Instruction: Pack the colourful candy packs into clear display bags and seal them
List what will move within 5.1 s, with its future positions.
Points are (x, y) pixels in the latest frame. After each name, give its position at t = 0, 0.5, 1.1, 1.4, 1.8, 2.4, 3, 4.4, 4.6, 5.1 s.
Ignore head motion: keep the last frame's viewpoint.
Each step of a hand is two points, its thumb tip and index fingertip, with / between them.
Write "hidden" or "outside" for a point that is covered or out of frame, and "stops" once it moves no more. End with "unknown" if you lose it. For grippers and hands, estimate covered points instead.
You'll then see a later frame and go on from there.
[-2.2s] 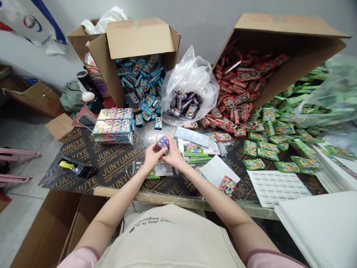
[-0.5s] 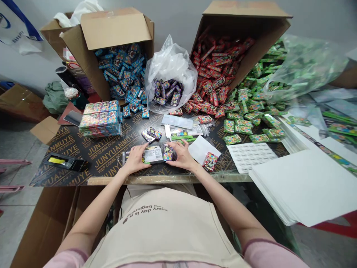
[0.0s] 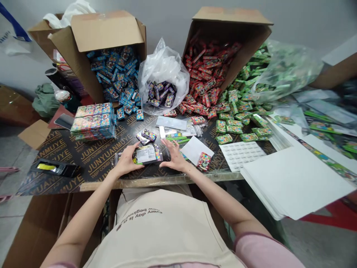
clear display bag with printed card: (138, 156) (140, 159) (142, 157) (146, 157) (142, 160) (139, 162) (138, 163) (148, 152) (156, 156) (158, 158)
red candy pack: (197, 120) (199, 119) (163, 155) (162, 155) hidden hidden hidden hidden hidden hidden
green candy pack: (224, 139) (224, 139) (224, 139) (224, 139) (223, 138) (170, 148) (169, 148) (159, 143) hidden hidden
left hand: (142, 165)/(140, 142) (142, 166)/(143, 147) (150, 166)/(148, 140) (152, 166)/(148, 141) (151, 165)/(149, 144) (171, 154)/(168, 154) (162, 146)/(167, 155) (155, 160)/(148, 138) (153, 144)/(150, 140) (151, 143)/(151, 141)
right hand: (158, 165)/(161, 139) (193, 119)/(207, 112) (165, 162)/(160, 144) (161, 166)/(161, 144) (211, 138)/(226, 127) (168, 158)/(171, 137) (166, 161)/(173, 135) (163, 151)/(169, 131) (164, 135)/(169, 126) (165, 138)/(164, 132)

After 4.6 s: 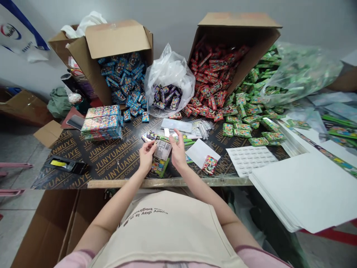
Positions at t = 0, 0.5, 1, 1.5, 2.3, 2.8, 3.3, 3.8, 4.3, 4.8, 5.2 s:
clear display bag with printed card: (161, 157) (163, 159) (164, 161) (168, 163) (169, 162) (164, 159) (165, 160) (163, 154) stops
small white label sheet: (201, 153) (201, 153) (201, 153) (201, 153) (205, 144) (195, 162) (195, 155) (195, 153) (191, 153) (191, 164) (211, 169)
red candy pack: (210, 165) (210, 165) (210, 165) (210, 165) (210, 165) (210, 165) (210, 165) hidden hidden hidden (237, 159)
left hand: (158, 145)/(155, 141) (156, 144)/(157, 142) (163, 145)/(161, 144) (165, 149)/(168, 151) (164, 147)/(167, 148) (162, 143)/(163, 137) (169, 146)/(168, 139) (187, 156)/(183, 152) (181, 152)/(179, 153) (182, 159)/(175, 158) (195, 158)/(188, 157)
right hand: (169, 137)/(174, 128) (170, 139)/(170, 134) (168, 143)/(169, 143) (186, 140)/(178, 141) (203, 156)/(198, 154) (208, 162)/(208, 157) (204, 161)/(204, 161) (202, 159)/(201, 154) (202, 155)/(202, 158) (204, 158)/(203, 155) (228, 162)/(236, 153)

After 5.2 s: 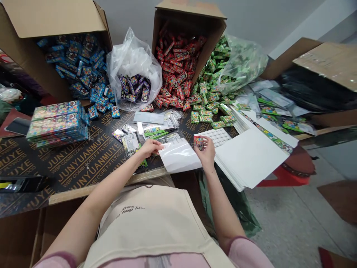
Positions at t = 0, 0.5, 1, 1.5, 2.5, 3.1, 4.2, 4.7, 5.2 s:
clear display bag with printed card: (134, 150) (134, 150) (134, 150) (134, 150) (132, 154) (133, 156) (133, 157) (127, 138) (121, 159)
small white label sheet: (179, 156) (171, 156) (173, 158) (174, 157) (164, 159) stops
red candy pack: (200, 142) (176, 149) stops
left hand: (166, 147)/(160, 148) (161, 148)/(159, 148) (160, 148)/(159, 149) (159, 147)/(159, 149) (126, 136)/(123, 135) (127, 142)/(130, 142) (132, 144)/(131, 138) (110, 150)/(107, 146) (117, 143)/(118, 139)
right hand: (194, 146)/(200, 137) (175, 153)/(175, 144) (163, 145)/(160, 146) (160, 146)/(155, 140) (146, 131)/(151, 114) (135, 127)/(143, 107) (129, 135)/(132, 117) (140, 135)/(148, 123) (126, 141)/(126, 132)

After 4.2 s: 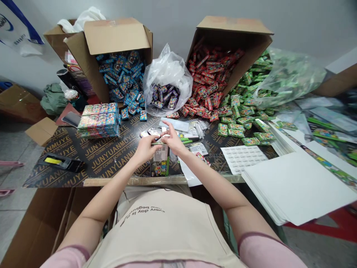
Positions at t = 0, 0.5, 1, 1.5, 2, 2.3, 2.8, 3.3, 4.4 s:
clear display bag with printed card: (160, 159) (156, 140) (149, 159) (145, 159) stops
left hand: (160, 146)/(160, 140) (141, 149)/(137, 145) (149, 143)/(149, 140) (145, 145)/(145, 146) (144, 148)/(145, 150) (145, 150)/(144, 152) (143, 151)/(145, 153) (148, 147)/(148, 149) (145, 150)/(147, 151)
right hand: (159, 137)/(162, 121) (169, 139)/(176, 129) (157, 143)/(157, 135) (152, 145)/(152, 138) (156, 146)/(154, 139) (155, 147)/(154, 139) (154, 148)/(155, 140) (158, 144)/(160, 136) (153, 141)/(156, 143)

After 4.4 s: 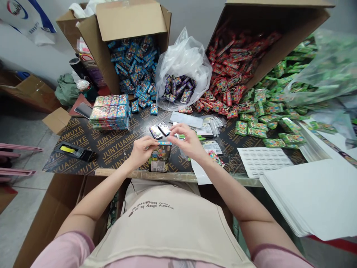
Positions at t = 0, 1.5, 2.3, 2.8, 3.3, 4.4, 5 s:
clear display bag with printed card: (161, 156) (112, 136) stops
clear display bag with printed card: hidden (189, 134) (170, 144) (160, 160) (160, 155) (169, 147) (166, 156)
left hand: (158, 145)/(160, 146) (127, 144)/(124, 135) (169, 150)/(176, 145) (171, 159)/(174, 151) (165, 147)/(156, 156) (158, 138)/(166, 142) (167, 146)/(167, 143)
right hand: (167, 137)/(170, 139) (185, 127)/(189, 120) (174, 137)/(180, 129) (170, 158)/(165, 141) (165, 146)/(165, 145) unknown

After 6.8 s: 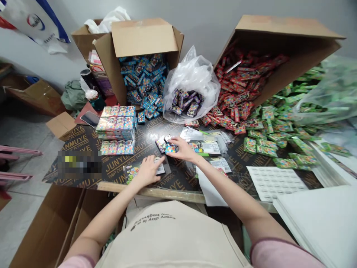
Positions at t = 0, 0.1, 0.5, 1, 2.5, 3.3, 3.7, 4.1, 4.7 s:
purple candy pack: (161, 145) (161, 145) (161, 145) (161, 145) (170, 165) (168, 169) hidden hidden hidden
clear display bag with printed card: (145, 170) (142, 170) (141, 170) (148, 172) (132, 170) (146, 168) (149, 167) (151, 168) (153, 163)
blue candy pack: (171, 148) (175, 159) (174, 164) (171, 171) hidden hidden hidden hidden hidden
red candy pack: (192, 124) (192, 124) (192, 124) (192, 124) (192, 124) (192, 124) (192, 124) (194, 121) (179, 157)
left hand: (159, 177)/(164, 158) (155, 174)/(160, 155) (157, 174)/(160, 155) (163, 180)/(166, 153) (148, 174)/(148, 157) (160, 178)/(163, 159) (166, 174)/(167, 155) (167, 174)/(167, 155) (164, 171)/(163, 151)
right hand: (167, 153)/(166, 141) (171, 163)/(170, 150) (176, 173)/(174, 156) (174, 180)/(166, 161) (177, 172)/(165, 163) (171, 179)/(165, 158) (177, 161)/(178, 145) (189, 123)/(202, 117) (183, 166)/(182, 148)

